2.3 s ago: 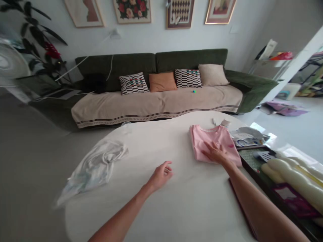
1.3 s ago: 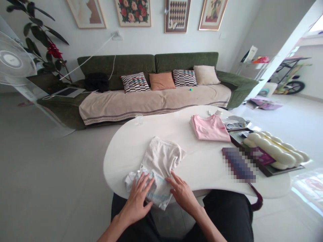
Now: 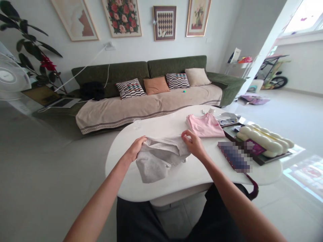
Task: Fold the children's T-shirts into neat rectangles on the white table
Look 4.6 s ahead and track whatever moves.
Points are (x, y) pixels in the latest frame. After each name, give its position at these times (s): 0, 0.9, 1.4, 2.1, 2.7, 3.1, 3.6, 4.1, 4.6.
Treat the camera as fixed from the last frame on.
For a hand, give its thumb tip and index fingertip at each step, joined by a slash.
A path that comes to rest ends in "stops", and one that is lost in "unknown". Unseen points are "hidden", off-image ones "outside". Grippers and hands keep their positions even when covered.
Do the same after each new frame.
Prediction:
light grey T-shirt with blue lettering: (160, 157) (162, 140) (165, 124) (163, 120) (164, 161) (166, 159) (167, 156) (166, 153) (167, 162)
left hand: (148, 139)/(151, 140) (141, 121)/(141, 121) (134, 94)/(132, 99) (110, 86)/(108, 88) (156, 140)/(156, 135) unknown
right hand: (183, 137)/(182, 136) (188, 127)/(187, 127) (200, 114)/(199, 111) (220, 81)/(216, 88) (176, 137)/(175, 131) unknown

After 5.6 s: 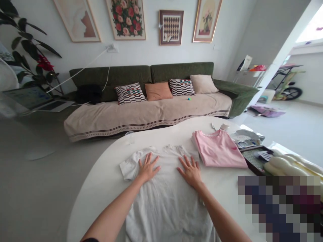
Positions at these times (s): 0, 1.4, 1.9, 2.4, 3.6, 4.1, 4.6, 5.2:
light grey T-shirt with blue lettering: (167, 195) (172, 198) (171, 200) (180, 197) (176, 198) (180, 205) (169, 200) (167, 200)
left hand: (160, 168)/(158, 158) (137, 156)/(133, 157) (132, 157)/(131, 156) (146, 145)/(147, 142) (168, 156)/(166, 150) (191, 157)/(190, 155) (161, 153)/(158, 147) (161, 154)/(160, 147)
right hand: (177, 170)/(179, 159) outside outside outside outside/(182, 226) (215, 222)/(217, 226) outside/(178, 225) outside/(179, 224)

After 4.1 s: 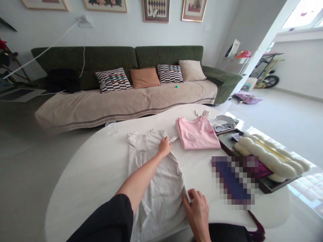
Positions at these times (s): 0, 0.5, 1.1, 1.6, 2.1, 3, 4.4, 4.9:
light grey T-shirt with blue lettering: (157, 185) (147, 182) (146, 182) (146, 177) (146, 178) (146, 176) (143, 228) (146, 190)
left hand: (172, 143)/(171, 141) (142, 141)/(139, 135) (143, 141)/(143, 135) (150, 130)/(149, 132) unknown
right hand: (185, 195)/(187, 198) (166, 220)/(153, 201) (168, 224)/(154, 200) (161, 217)/(152, 205) (156, 225)/(154, 206) (152, 207)/(150, 189) outside (154, 164)/(156, 163)

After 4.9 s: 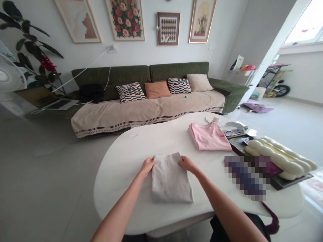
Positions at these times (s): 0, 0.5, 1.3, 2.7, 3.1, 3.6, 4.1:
light grey T-shirt with blue lettering: (171, 179) (171, 178) (173, 174) (172, 180) (174, 196) (169, 162) (182, 188)
left hand: (158, 160)/(158, 160) (159, 159)/(159, 157) (158, 155)/(157, 157) (171, 172)/(169, 162) (152, 182)/(153, 177) (150, 194)/(162, 195) (165, 188)/(165, 190)
right hand: (175, 158)/(176, 159) (179, 159)/(178, 156) (183, 154)/(184, 155) (172, 177)/(169, 165) (174, 222)/(161, 204) (178, 156)/(172, 155) (210, 194)/(210, 194)

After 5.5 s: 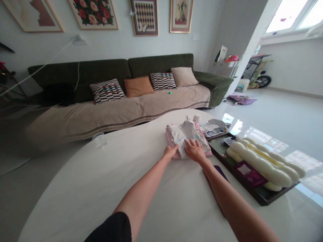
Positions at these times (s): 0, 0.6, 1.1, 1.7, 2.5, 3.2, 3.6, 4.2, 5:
light grey T-shirt with blue lettering: (186, 137) (174, 159) (152, 167) hidden hidden hidden hidden hidden hidden
pink folded T-shirt: (188, 149) (157, 175) (158, 142) outside outside stops
white T-shirt with cartoon print: hidden hidden hidden (93, 203) (57, 227) hidden (131, 179) (152, 205) (153, 200)
white shirt with dark piping: hidden hidden hidden (53, 212) hidden hidden hidden hidden outside
left hand: (179, 146)/(176, 148) (158, 173)/(157, 171) (85, 229)/(95, 218) outside/(49, 229) (51, 215)/(65, 199) unknown
right hand: (186, 148)/(185, 141) (188, 161)/(194, 159) (147, 165)/(151, 160) (95, 229)/(104, 212) (63, 230)/(55, 225) unknown

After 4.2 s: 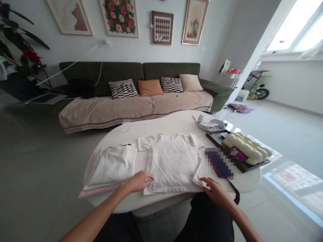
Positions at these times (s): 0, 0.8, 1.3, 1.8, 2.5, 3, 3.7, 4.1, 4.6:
white T-shirt with cartoon print: (173, 163) (172, 162) (172, 162) (172, 162) (180, 166) (178, 165) (173, 155) stops
white shirt with dark piping: (113, 165) (119, 161) hidden hidden (136, 150) stops
left hand: (150, 182)/(157, 181) (114, 144)/(115, 142) unknown
right hand: (204, 186)/(198, 180) (191, 181)/(186, 173) (191, 181)/(186, 173) (192, 180)/(186, 173) (214, 174)/(209, 174) (178, 172)/(178, 162) (149, 184)/(149, 177) (157, 185)/(151, 182) (172, 174)/(171, 171)

